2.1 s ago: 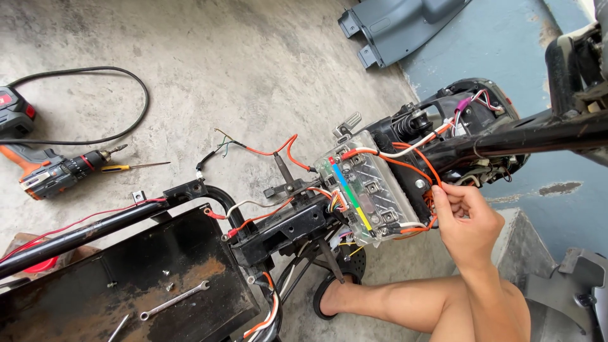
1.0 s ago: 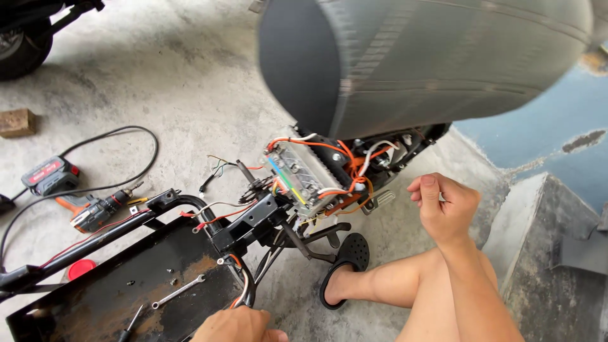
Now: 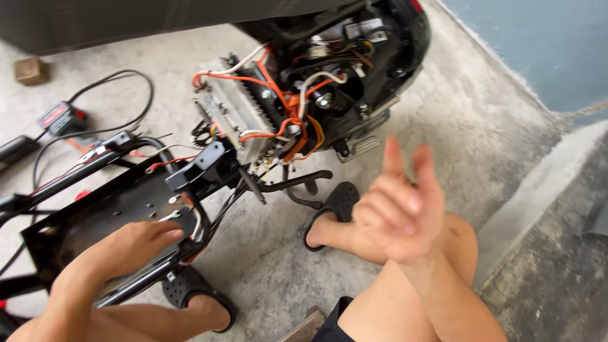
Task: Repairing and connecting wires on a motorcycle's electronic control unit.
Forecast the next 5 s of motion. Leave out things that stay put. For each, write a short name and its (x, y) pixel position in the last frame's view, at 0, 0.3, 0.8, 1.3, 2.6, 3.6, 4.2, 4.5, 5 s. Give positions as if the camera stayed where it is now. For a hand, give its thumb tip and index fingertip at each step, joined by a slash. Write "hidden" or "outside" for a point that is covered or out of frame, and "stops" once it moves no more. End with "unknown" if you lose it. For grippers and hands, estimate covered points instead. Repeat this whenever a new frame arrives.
black-handled screwdriver: (107, 255) (107, 255) (107, 255) (136, 252) (123, 250) (124, 244) (65, 261) stops
left hand: (181, 233)/(176, 233) (187, 236)/(184, 237) (56, 225)/(75, 213) (136, 264)/(125, 258) (122, 260)/(117, 257) (124, 256)/(118, 252) (162, 127)/(162, 125) (189, 104)/(185, 100) (187, 103)/(182, 103)
right hand: (426, 146)/(390, 144) (424, 148)/(369, 121) (310, 198)/(278, 260) (242, 244)/(231, 268) (210, 268)/(213, 299) (218, 264)/(224, 280) (190, 99)/(175, 78) (195, 89)/(192, 83) (198, 90)/(207, 73)

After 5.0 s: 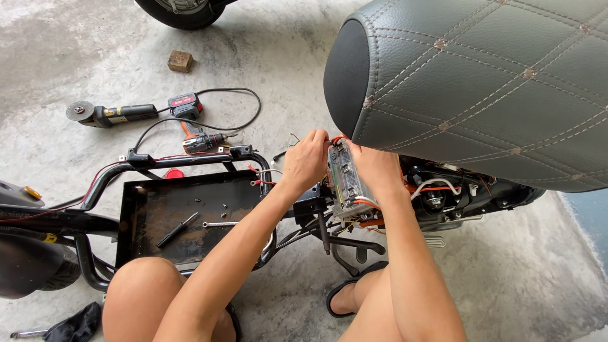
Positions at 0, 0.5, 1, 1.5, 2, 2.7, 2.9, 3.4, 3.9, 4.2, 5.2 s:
black-handled screwdriver: (178, 230) (178, 230) (178, 230) (178, 230) (178, 230) (171, 220) (170, 218) (166, 213) (300, 192) (313, 189) (317, 189)
orange and white wire pair: (368, 201) (368, 201) (368, 201) (368, 201) (368, 201) (368, 201) (368, 201) (357, 190) (364, 190) stops
left hand: (329, 144)/(324, 142) (329, 142)/(326, 141) (331, 145)/(331, 139) (326, 142)/(326, 141) (274, 157)/(269, 155) (221, 204)/(221, 197) (214, 205)/(211, 196) (166, 224)/(161, 215) (303, 202)/(305, 192) (315, 198)/(317, 189) (316, 198)/(315, 188)
right hand: (346, 140)/(358, 129) (347, 139)/(352, 135) (346, 138)/(343, 129) (342, 137)/(344, 129) (343, 142)/(347, 124) (368, 139)/(373, 116) (387, 141)/(394, 134) (352, 197)/(354, 183) (359, 197)/(358, 182) (367, 201)/(366, 182) (410, 194)/(413, 177)

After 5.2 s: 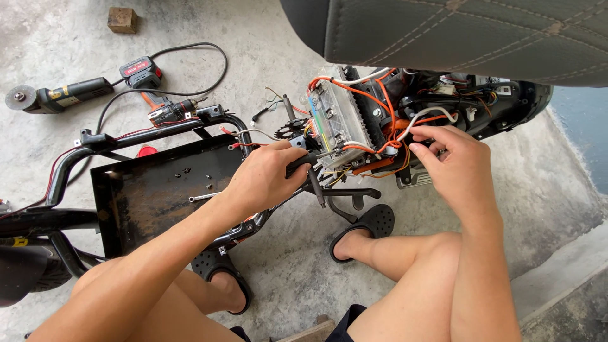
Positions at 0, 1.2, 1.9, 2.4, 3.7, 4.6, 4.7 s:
black-handled screwdriver: (306, 160) (336, 155) (331, 157) (338, 159) (355, 169) (353, 157) (353, 156)
orange and white wire pair: (363, 147) (371, 149) (370, 151) (374, 154) (373, 158) (357, 150) (356, 150)
left hand: (307, 168)/(305, 156) (312, 167)/(311, 151) (309, 168)/(295, 155) (316, 167)/(302, 155) (315, 173)/(302, 161) (311, 160)/(303, 143) (311, 158)/(302, 146)
right hand: (413, 146)/(414, 126) (402, 160)/(408, 155) (397, 166)/(402, 165) (387, 169)/(398, 159) (396, 180)/(397, 161) (392, 160)/(379, 153) (390, 160)/(379, 152)

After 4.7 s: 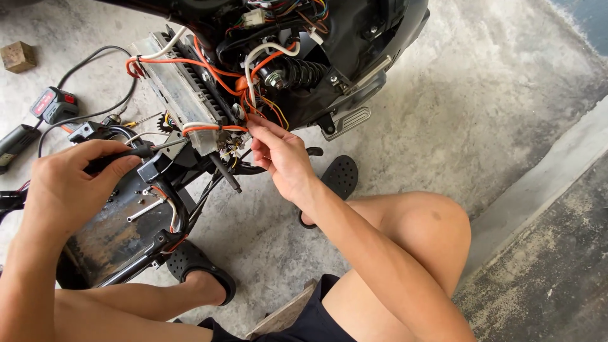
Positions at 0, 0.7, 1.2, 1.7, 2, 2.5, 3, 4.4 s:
black-handled screwdriver: (137, 153) (131, 159) (114, 161) (100, 172) (122, 166) (110, 170) (111, 179) (136, 156)
orange and white wire pair: (215, 127) (186, 136) stops
left hand: (135, 161)/(123, 150) (127, 154)/(133, 169) (112, 164)/(112, 177) (94, 186)/(90, 170) (89, 160)/(121, 194) (103, 166)/(104, 187) (92, 208)/(82, 190) (150, 164)/(143, 148)
right hand: (253, 126)/(246, 118) (240, 159)/(223, 171) (146, 179)/(143, 158) (148, 158)/(126, 153) (156, 159)/(154, 137) (127, 168)/(124, 141) (148, 158)/(150, 161) (139, 204)/(154, 183)

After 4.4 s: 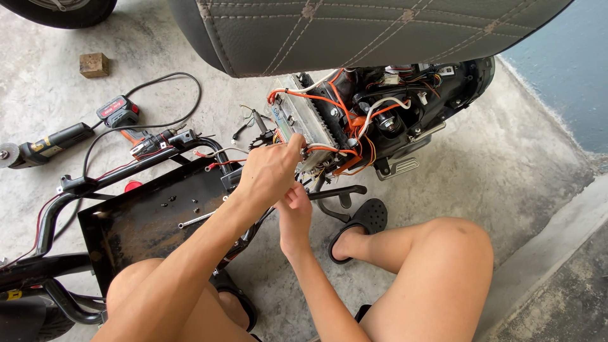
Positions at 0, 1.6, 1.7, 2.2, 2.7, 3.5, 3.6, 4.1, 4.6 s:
black-handled screwdriver: (295, 152) (290, 157) hidden hidden hidden (184, 236) stops
orange and white wire pair: (329, 148) (329, 148) (329, 148) (329, 148) (329, 148) (329, 148) (329, 148) (350, 158) (356, 172)
left hand: (293, 161)/(293, 148) (285, 167)/(282, 165) (285, 169)/(284, 165) (220, 155)/(216, 147) (186, 214)/(182, 209) (180, 200)/(178, 191) (203, 180)/(204, 169) (351, 162)/(351, 155) (363, 195)/(354, 190)
right hand: (271, 193)/(278, 179) (313, 190)/(318, 183) (316, 166)/(330, 151) (326, 173)/(334, 152) unknown

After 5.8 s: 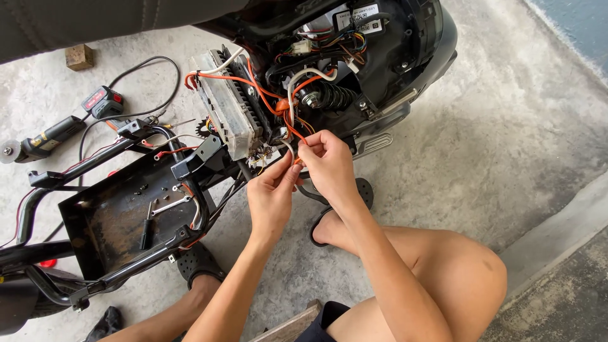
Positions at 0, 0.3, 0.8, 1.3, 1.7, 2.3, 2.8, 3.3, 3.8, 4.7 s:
orange and white wire pair: (294, 154) (299, 151) (297, 154) (286, 159) (291, 165) (284, 171) (282, 170) (284, 170) (280, 167) (278, 167)
left hand: (298, 166)/(293, 149) (303, 163)/(299, 144) (301, 168)/(296, 149) (269, 144)/(264, 132) (278, 144)/(272, 132) (270, 150)/(268, 139) (272, 187)/(266, 170) (221, 198)/(230, 171) (260, 190)/(263, 177) (241, 201)/(265, 179)
right hand: (301, 144)/(303, 147) (304, 137)/(303, 141) (302, 140)/(299, 145) (296, 145)/(282, 156) (306, 134)/(293, 153) (294, 136)/(284, 158) (294, 137)/(285, 162) (297, 137)/(287, 157) (298, 137)/(285, 157) (292, 139)/(280, 154)

